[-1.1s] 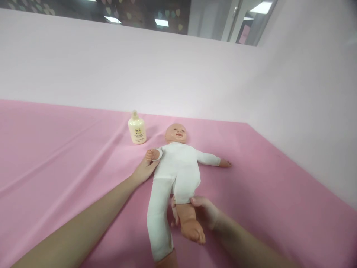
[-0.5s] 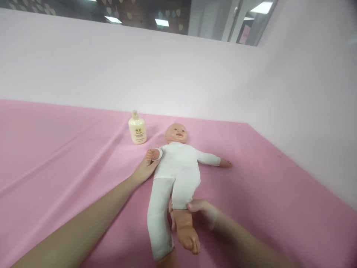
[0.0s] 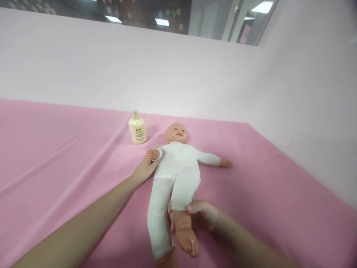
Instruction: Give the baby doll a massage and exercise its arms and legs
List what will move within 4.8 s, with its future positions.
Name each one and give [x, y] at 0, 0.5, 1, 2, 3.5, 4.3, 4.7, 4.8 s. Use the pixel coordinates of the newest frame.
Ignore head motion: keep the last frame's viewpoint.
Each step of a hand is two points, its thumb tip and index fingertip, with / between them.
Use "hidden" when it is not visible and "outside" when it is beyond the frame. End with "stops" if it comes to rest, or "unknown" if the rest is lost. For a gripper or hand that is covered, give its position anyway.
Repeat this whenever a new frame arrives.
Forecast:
right hand: [189, 208]/[169, 212] [187, 214]/[168, 216] [185, 218]/[167, 220] [185, 219]/[167, 221] stops

